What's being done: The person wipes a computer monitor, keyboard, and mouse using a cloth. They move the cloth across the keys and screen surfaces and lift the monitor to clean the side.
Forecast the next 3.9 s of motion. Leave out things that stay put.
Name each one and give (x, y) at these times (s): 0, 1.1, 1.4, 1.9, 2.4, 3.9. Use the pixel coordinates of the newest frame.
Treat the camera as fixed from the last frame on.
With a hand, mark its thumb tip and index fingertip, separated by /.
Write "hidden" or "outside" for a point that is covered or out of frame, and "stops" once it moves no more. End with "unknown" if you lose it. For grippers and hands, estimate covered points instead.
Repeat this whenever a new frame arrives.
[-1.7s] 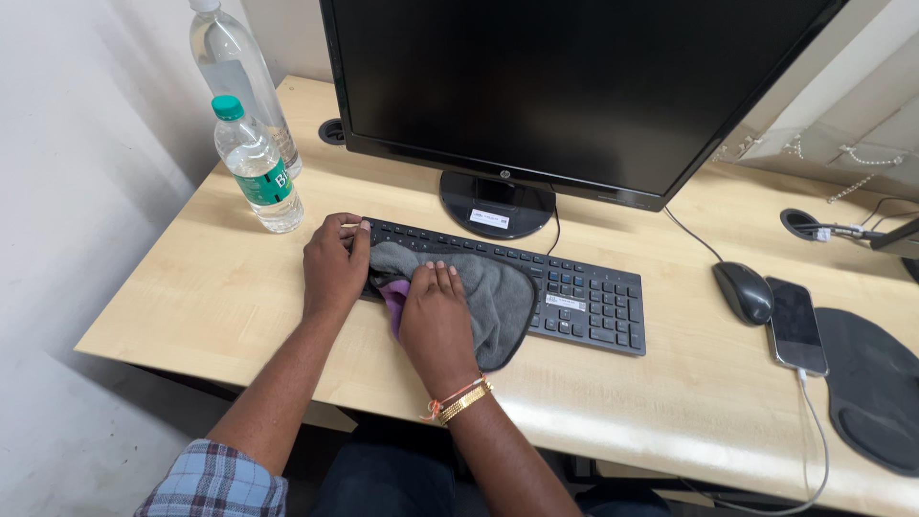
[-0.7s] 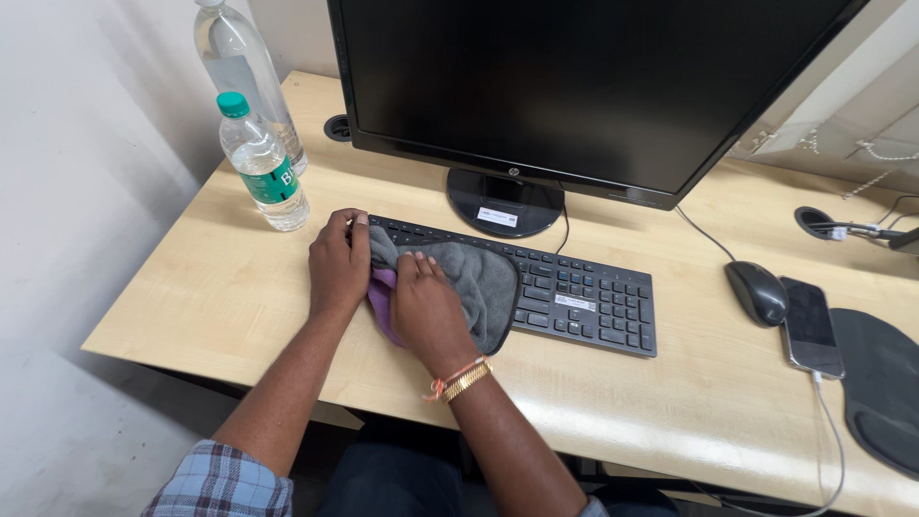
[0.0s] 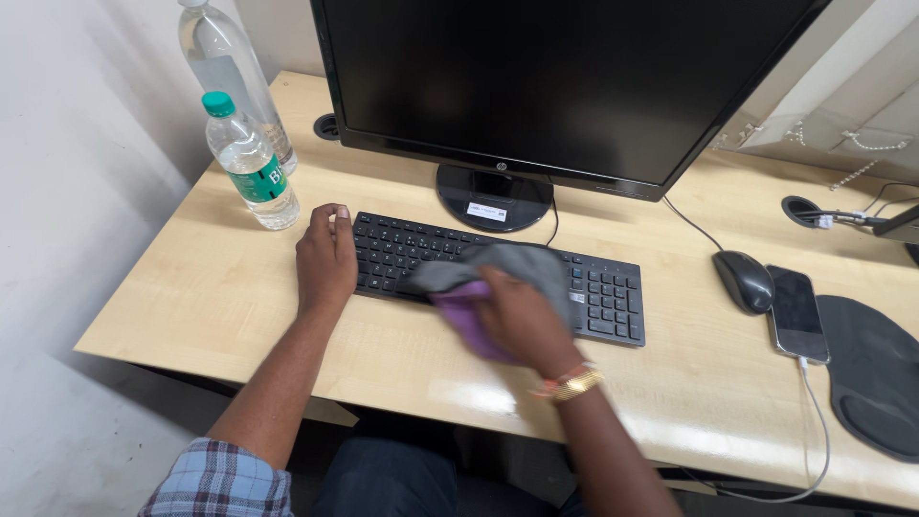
grey and purple cloth: (495, 292) (497, 287) (412, 265) (417, 273) (629, 315) (513, 304)
left hand: (342, 211)/(341, 212) (345, 211)/(345, 216) (326, 209)/(338, 209) (342, 218)/(333, 208) (352, 228)/(338, 210) (360, 231)/(344, 217)
right hand: (480, 296)/(476, 265) (445, 268)/(455, 264) (356, 258)/(362, 245) (376, 281)/(383, 262) (618, 323)/(628, 298) (470, 344)/(475, 302)

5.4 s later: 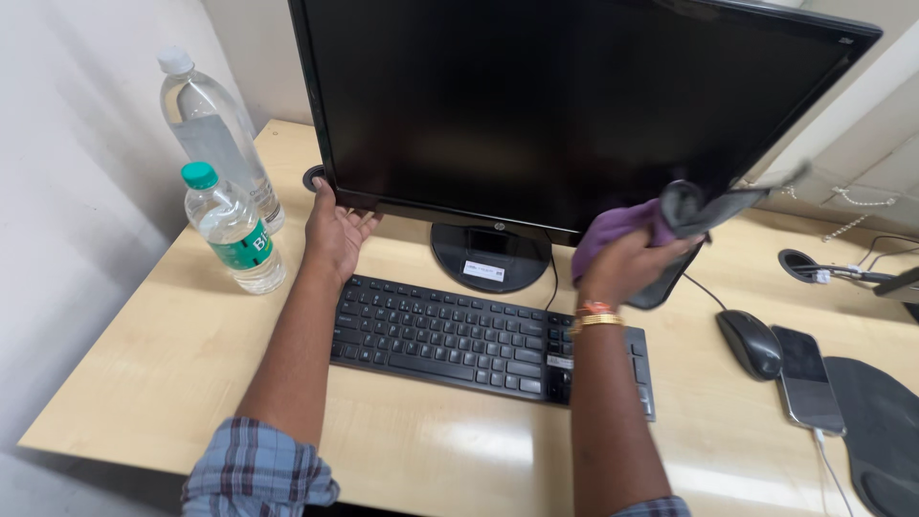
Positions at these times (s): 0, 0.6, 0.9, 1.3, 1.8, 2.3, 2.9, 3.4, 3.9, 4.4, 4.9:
grey and purple cloth: (653, 234) (384, 219) (381, 157) (371, 128) (377, 155) (429, 102) (515, 13) (513, 0) (734, 64) (693, 44) (487, 6)
black HP monitor: (534, 112) (541, 116) (537, 111) (533, 108) (533, 108) (535, 100) (541, 120) (546, 129) (539, 138) (533, 127) (541, 134)
left hand: (317, 178)/(355, 175) (324, 186)/(352, 184) (331, 186)/(357, 181) (332, 190)/(353, 182) (334, 191)/(356, 183) (331, 189)/(350, 180) (331, 185)/(329, 176) (444, 4)/outside outside outside (389, 13)/outside
right hand: (651, 228)/(702, 224) (382, 234)/(349, 197) (343, 155)/(331, 121) (356, 146)/(329, 85) (355, 189)/(321, 127) unknown

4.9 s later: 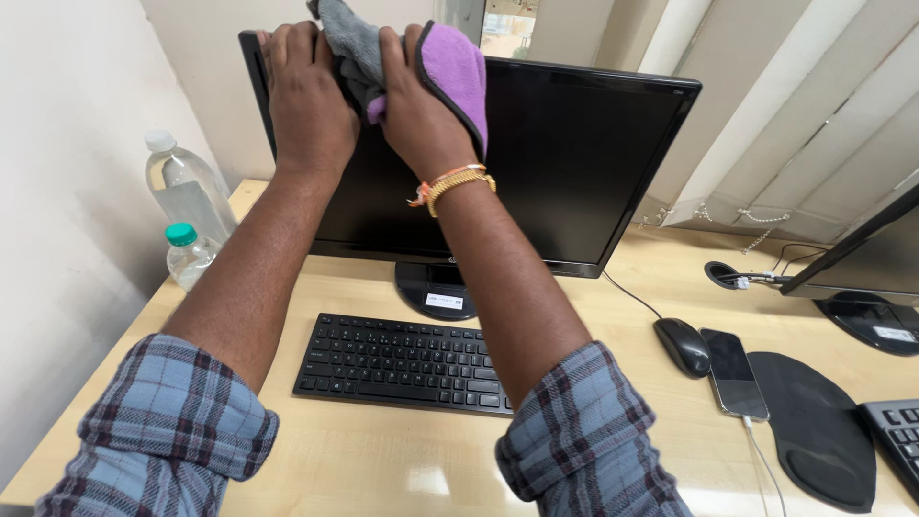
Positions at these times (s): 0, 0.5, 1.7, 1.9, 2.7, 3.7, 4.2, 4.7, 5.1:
grey and purple cloth: (409, 75) (449, 145) (651, 125) (656, 109) (551, 99) (588, 278) (529, 272) (408, 247) (368, 228)
left hand: (333, 83)/(325, 35) (351, 60)/(338, 37) (351, 63)/(341, 43) (349, 63)/(340, 42) (351, 65)/(338, 34) (348, 64)/(328, 42) (348, 65)/(328, 30) (355, 62)/(332, 28) (359, 66)/(340, 32)
right hand: (388, 101)/(389, 31) (438, 172)/(416, 108) (607, 140)/(652, 98) (606, 118)/(657, 64) (543, 119)/(552, 65) (590, 263)/(589, 256) (526, 260)/(555, 277) (385, 248)/(411, 213) (312, 247)/(304, 219)

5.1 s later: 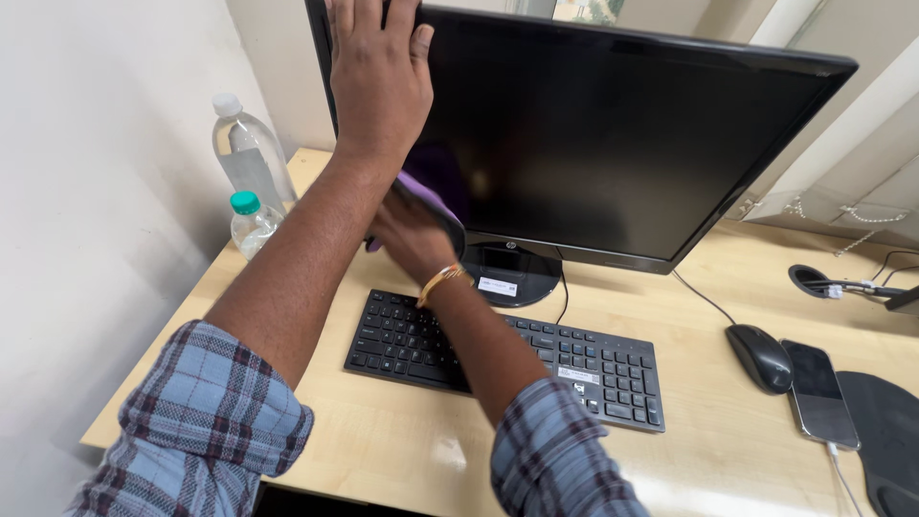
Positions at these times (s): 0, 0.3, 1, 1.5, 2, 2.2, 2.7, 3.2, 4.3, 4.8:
grey and purple cloth: (424, 208) (457, 149) (559, 286) (466, 265) (473, 273) (537, 280) (627, 287) (606, 342) (723, 292) (673, 385)
black HP monitor: (546, 144) (544, 138) (540, 136) (545, 133) (544, 131) (543, 130) (537, 128) (538, 130) (577, 169) (617, 215)
left hand: (430, 29)/outside (428, 21)/outside (423, 20)/outside (424, 22)/(409, 15) unknown
right hand: (367, 226)/(360, 196) (377, 162)/(388, 107) (544, 301)/(540, 269) (452, 276)/(451, 250) (472, 285)/(465, 249) (542, 295)/(527, 263) (638, 298)/(632, 279) (627, 340)/(619, 321) (711, 258)/(718, 263) (651, 346)/(655, 353)

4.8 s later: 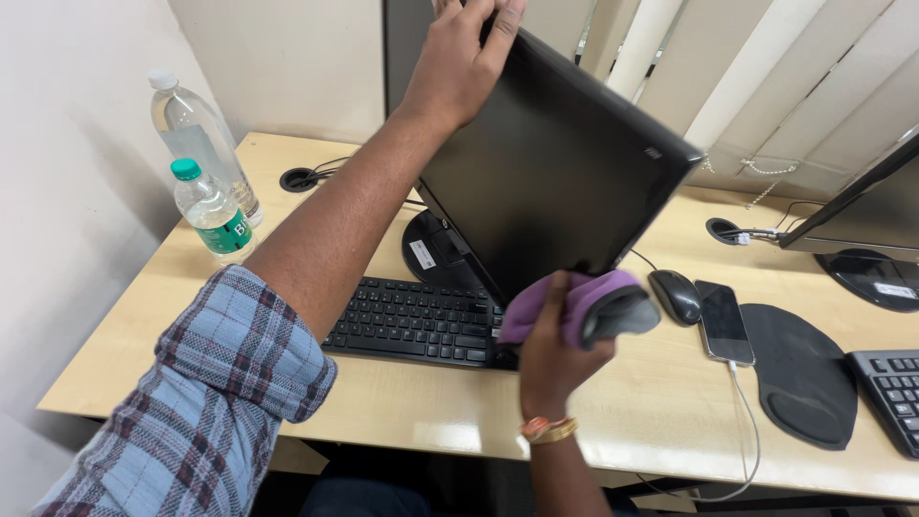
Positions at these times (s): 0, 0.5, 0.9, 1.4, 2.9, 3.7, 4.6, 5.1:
grey and purple cloth: (577, 309) (551, 296) (513, 96) (481, 22) (527, 122) (494, 234) (490, 14) (505, 114)
black HP monitor: (524, 165) (474, 195) (470, 198) (472, 202) (468, 200) (444, 199) (462, 191) (463, 194)
left hand: (517, 9)/(508, 16) (475, 17)/(486, 37) (485, 32)/(482, 34) (436, 83)/(400, 18) (452, 118)/(491, 93) (459, 92)/(462, 107) (465, 102)/(463, 94) (468, 99)/(473, 98)
right hand: (558, 277)/(564, 284) (564, 293)/(553, 285) (521, 93)/(499, 61) outside/(460, 18) (507, 112)/(501, 76) (464, 236)/(443, 257) (475, 25)/(473, 31) (496, 90)/(460, 99)

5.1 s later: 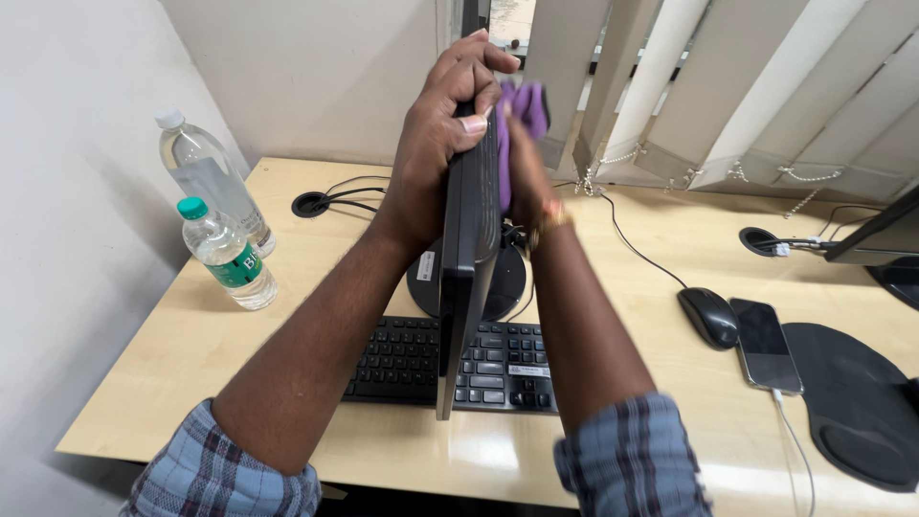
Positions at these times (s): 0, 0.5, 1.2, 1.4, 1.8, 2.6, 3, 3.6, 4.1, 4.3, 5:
grey and purple cloth: (520, 129) (508, 253) (508, 70) (511, 87) (513, 161) (504, 287) (485, 353) (493, 303) (544, 236) (538, 272) (553, 235)
black strap bundle: (514, 237) (514, 237) (514, 237) (514, 237) (514, 237) (514, 237) (514, 237) (514, 237) (514, 237) (514, 237) (540, 186)
right hand: (509, 106)/(473, 115) (467, 281)/(476, 247) (509, 48)/(476, 52) (509, 70)/(471, 81) (495, 160)/(464, 172) (460, 338)/(454, 316) (451, 397)/(449, 382) (501, 266)/(472, 257) (516, 245)/(533, 222) (486, 267)/(501, 267) (506, 231)/(525, 215)

